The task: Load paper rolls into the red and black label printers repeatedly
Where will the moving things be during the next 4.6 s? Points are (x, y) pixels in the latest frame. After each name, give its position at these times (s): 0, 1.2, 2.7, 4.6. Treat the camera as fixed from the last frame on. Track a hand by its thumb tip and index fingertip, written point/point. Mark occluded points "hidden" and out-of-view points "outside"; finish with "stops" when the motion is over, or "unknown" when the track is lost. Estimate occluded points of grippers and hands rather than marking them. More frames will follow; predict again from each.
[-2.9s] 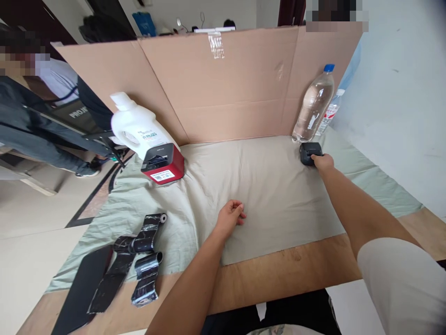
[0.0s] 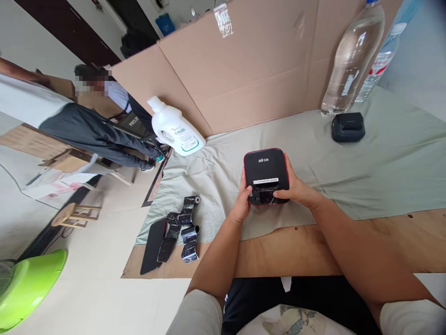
left hand: (251, 185)/(250, 168) (251, 181)/(250, 171) (191, 203)/(197, 194) (246, 185)/(248, 169)
right hand: (272, 193)/(281, 153) (272, 181)/(277, 156) (275, 176)/(277, 158) (279, 179)/(281, 155)

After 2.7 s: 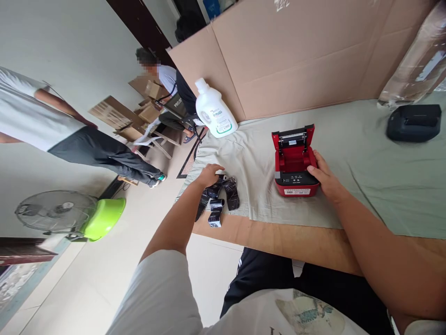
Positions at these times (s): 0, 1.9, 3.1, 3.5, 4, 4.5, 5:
red and black label printer: (295, 171) (297, 170) (292, 166) (239, 134) (226, 137) stops
left hand: (220, 178)/(226, 172) (278, 167)/(281, 154) unknown
right hand: (308, 165)/(311, 148) (312, 167)/(318, 144) (317, 161)/(304, 160) (294, 177)/(290, 169) (291, 180)/(286, 177) (292, 188)/(291, 192) (386, 129)/(440, 109)

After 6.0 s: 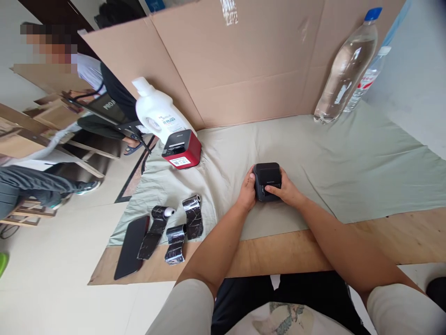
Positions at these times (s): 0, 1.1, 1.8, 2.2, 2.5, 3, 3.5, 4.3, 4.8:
small black label printer: (268, 181) (270, 190) (274, 196) (275, 195) (273, 196) (273, 197) (273, 194) (273, 194) (275, 200)
black printed paper roll: (176, 243) (176, 243) (176, 243) (176, 243) (176, 243) (176, 243) (179, 235) (272, 198) (275, 205)
white paper roll with black tail: hidden hidden hidden hidden (266, 185) (202, 228) stops
right hand: (264, 187)/(272, 164) (276, 178)/(272, 171) (277, 171)/(279, 183) (278, 169)/(282, 183) (277, 170)/(282, 183) (277, 170)/(281, 183) (277, 171)/(276, 176) (277, 173)/(273, 170) (274, 179)/(275, 180)

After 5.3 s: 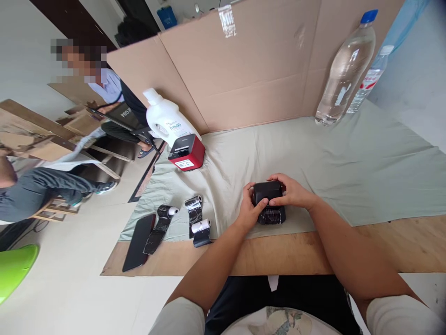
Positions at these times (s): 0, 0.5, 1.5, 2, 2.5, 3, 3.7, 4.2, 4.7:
red and black label printer: (187, 153) (187, 153) (187, 153) (187, 153) (189, 152) (209, 155) (263, 185) stops
small black label printer: (269, 202) (265, 199) (333, 136) stops
left hand: (267, 197)/(256, 183) (263, 197)/(250, 180) (266, 200)/(267, 198) (276, 245)/(285, 234) (194, 152)/(166, 147) (210, 158)/(190, 149) (259, 199)/(240, 181) (245, 192)/(235, 167) unknown
right hand: (269, 202)/(267, 181) (265, 196)/(265, 186) (340, 128)/(344, 130) (260, 190)/(260, 180) (260, 193)/(257, 183) (261, 189)/(259, 179) (279, 174)/(276, 161) (259, 202)/(263, 197) (284, 182)/(280, 168)

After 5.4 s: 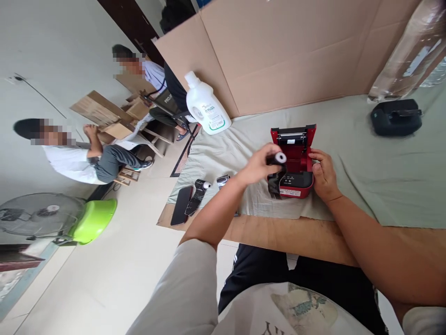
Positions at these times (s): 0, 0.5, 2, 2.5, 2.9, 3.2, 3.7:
black printed paper roll: (224, 181) (224, 181) (224, 181) (224, 181) (224, 181) (224, 181) (293, 166)
black printed paper roll: (276, 164) (209, 197) stops
left hand: (279, 167)/(279, 155) (212, 199)/(213, 192) (286, 145)/(285, 149) (271, 145)/(273, 137) (260, 143)/(275, 139) (282, 165)/(280, 149) (297, 185)/(299, 172)

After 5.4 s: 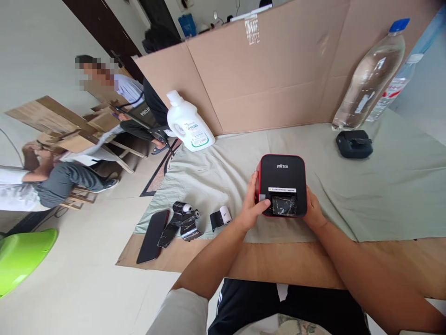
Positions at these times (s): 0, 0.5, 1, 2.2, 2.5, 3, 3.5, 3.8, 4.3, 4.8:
red and black label printer: (282, 185) (214, 144) (207, 148) stops
small black label printer: (354, 144) (354, 144) (354, 144) (272, 185) (281, 192) (280, 191) (281, 202) stops
black printed paper roll: hidden hidden hidden hidden hidden hidden (280, 204) (280, 204) (280, 205) (246, 215)
right hand: (302, 189)/(291, 177) (279, 200)/(277, 187) (266, 228)/(261, 212) (272, 192)/(283, 175) (278, 192)/(289, 172) (283, 192)/(288, 170) (291, 179)/(291, 182) (286, 183)/(286, 183) stops

